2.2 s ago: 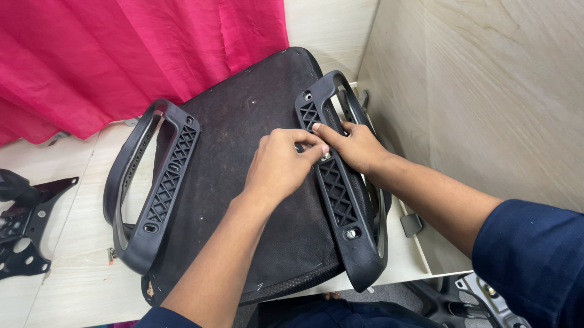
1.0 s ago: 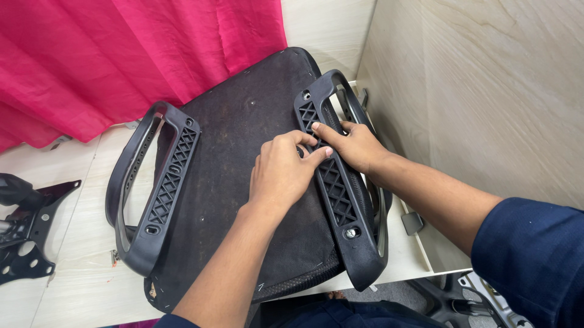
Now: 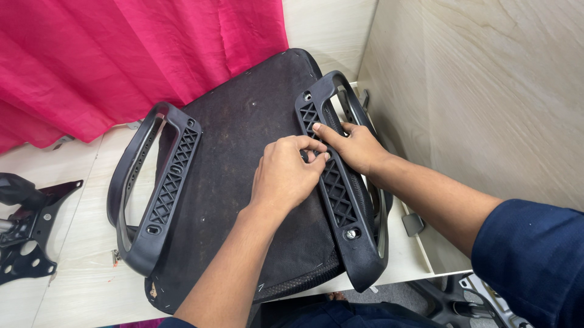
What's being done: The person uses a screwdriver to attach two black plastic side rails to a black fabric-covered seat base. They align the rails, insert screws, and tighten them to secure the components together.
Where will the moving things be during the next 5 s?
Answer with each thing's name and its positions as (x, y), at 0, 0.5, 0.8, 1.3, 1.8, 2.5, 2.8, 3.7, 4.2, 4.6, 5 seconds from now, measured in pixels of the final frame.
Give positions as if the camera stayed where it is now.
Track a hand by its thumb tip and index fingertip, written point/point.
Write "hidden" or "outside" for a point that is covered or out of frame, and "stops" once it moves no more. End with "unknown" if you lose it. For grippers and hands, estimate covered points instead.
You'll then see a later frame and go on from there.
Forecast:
small silver screw: (327, 154) (325, 154) (328, 154) (327, 151) hidden hidden hidden hidden hidden hidden (312, 133)
left hand: (326, 160)/(325, 151) (332, 158)/(316, 148) (324, 158)/(323, 150) (326, 156)/(326, 144) (334, 150)/(316, 159) (329, 152)/(319, 155) (330, 150)/(318, 157) (328, 153)/(320, 152) (325, 142)/(315, 167) (318, 137)/(313, 165) (310, 133)/(304, 154)

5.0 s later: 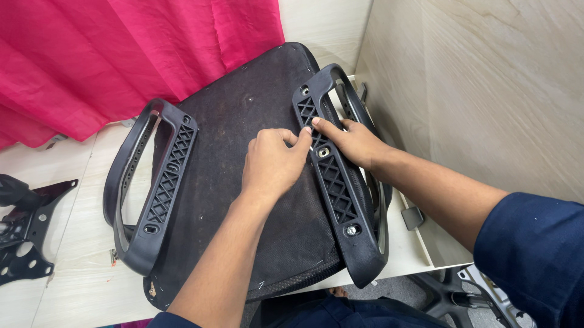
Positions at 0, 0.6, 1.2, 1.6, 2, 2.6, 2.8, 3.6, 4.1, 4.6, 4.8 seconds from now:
black-handled screwdriver: hidden (255, 155) (197, 237) (156, 265) (133, 276) (114, 310) (125, 303) (150, 296) stops
small silver screw: (310, 130) (283, 145) (216, 168) (188, 192) (166, 198) (115, 242) (123, 241) hidden hidden hidden hidden
left hand: (308, 130)/(302, 152) (278, 137)/(271, 149) (216, 170)/(217, 172) (188, 199)/(189, 201) (159, 210)/(162, 211) (120, 248)/(117, 252) (129, 245)/(125, 249) (154, 247)/(155, 246) (150, 245)/(148, 244) (144, 245)/(140, 247) (137, 243)/(140, 245)
right hand: (315, 121)/(326, 137) (304, 120)/(306, 98) (222, 168)/(220, 166) (186, 183)/(186, 179) (179, 190)/(179, 189) (183, 197)/(184, 195) (186, 199)/(189, 198) (196, 199)/(199, 201) (198, 197)/(203, 201) (195, 202)/(198, 206) (195, 203)/(199, 206)

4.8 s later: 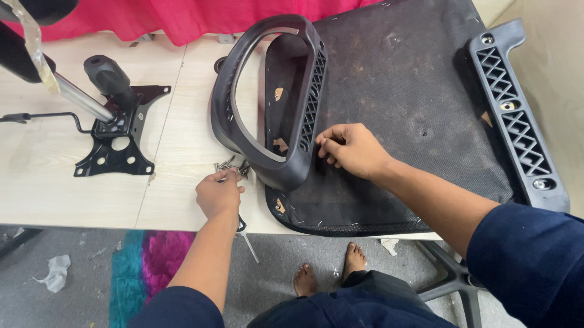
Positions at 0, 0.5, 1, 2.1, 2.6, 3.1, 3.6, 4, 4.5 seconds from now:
black-handled screwdriver: (239, 222) (262, 208) (352, 189) (486, 161) (513, 162) (538, 156) outside outside outside
left hand: (235, 169)/(233, 174) (225, 143)/(235, 152) (306, 123)/(315, 138) (493, 136)/(456, 122) (529, 140)/(491, 117) (561, 153)/(516, 97) outside outside outside
right hand: (322, 141)/(317, 146) (329, 161)/(322, 164) (370, 181)/(354, 214) (504, 138)/(478, 148) (503, 136)/(480, 145) (498, 140)/(476, 150) (495, 141)/(469, 163) (498, 138)/(478, 156) (500, 140)/(480, 157)

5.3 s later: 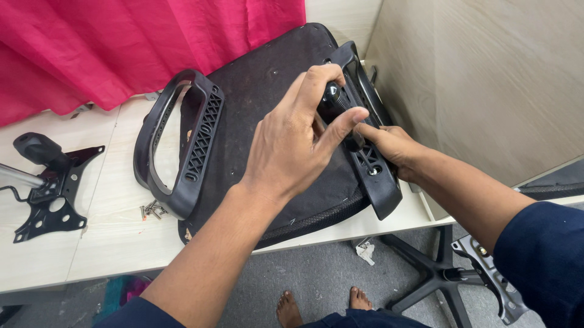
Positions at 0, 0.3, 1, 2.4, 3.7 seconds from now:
black-handled screwdriver: (348, 123) (346, 133) (359, 123) (348, 129) (342, 142)
left hand: (365, 113)/(343, 76) (341, 131)/(341, 78) (362, 128)/(362, 84) (369, 111)/(336, 99) (334, 153)/(336, 138)

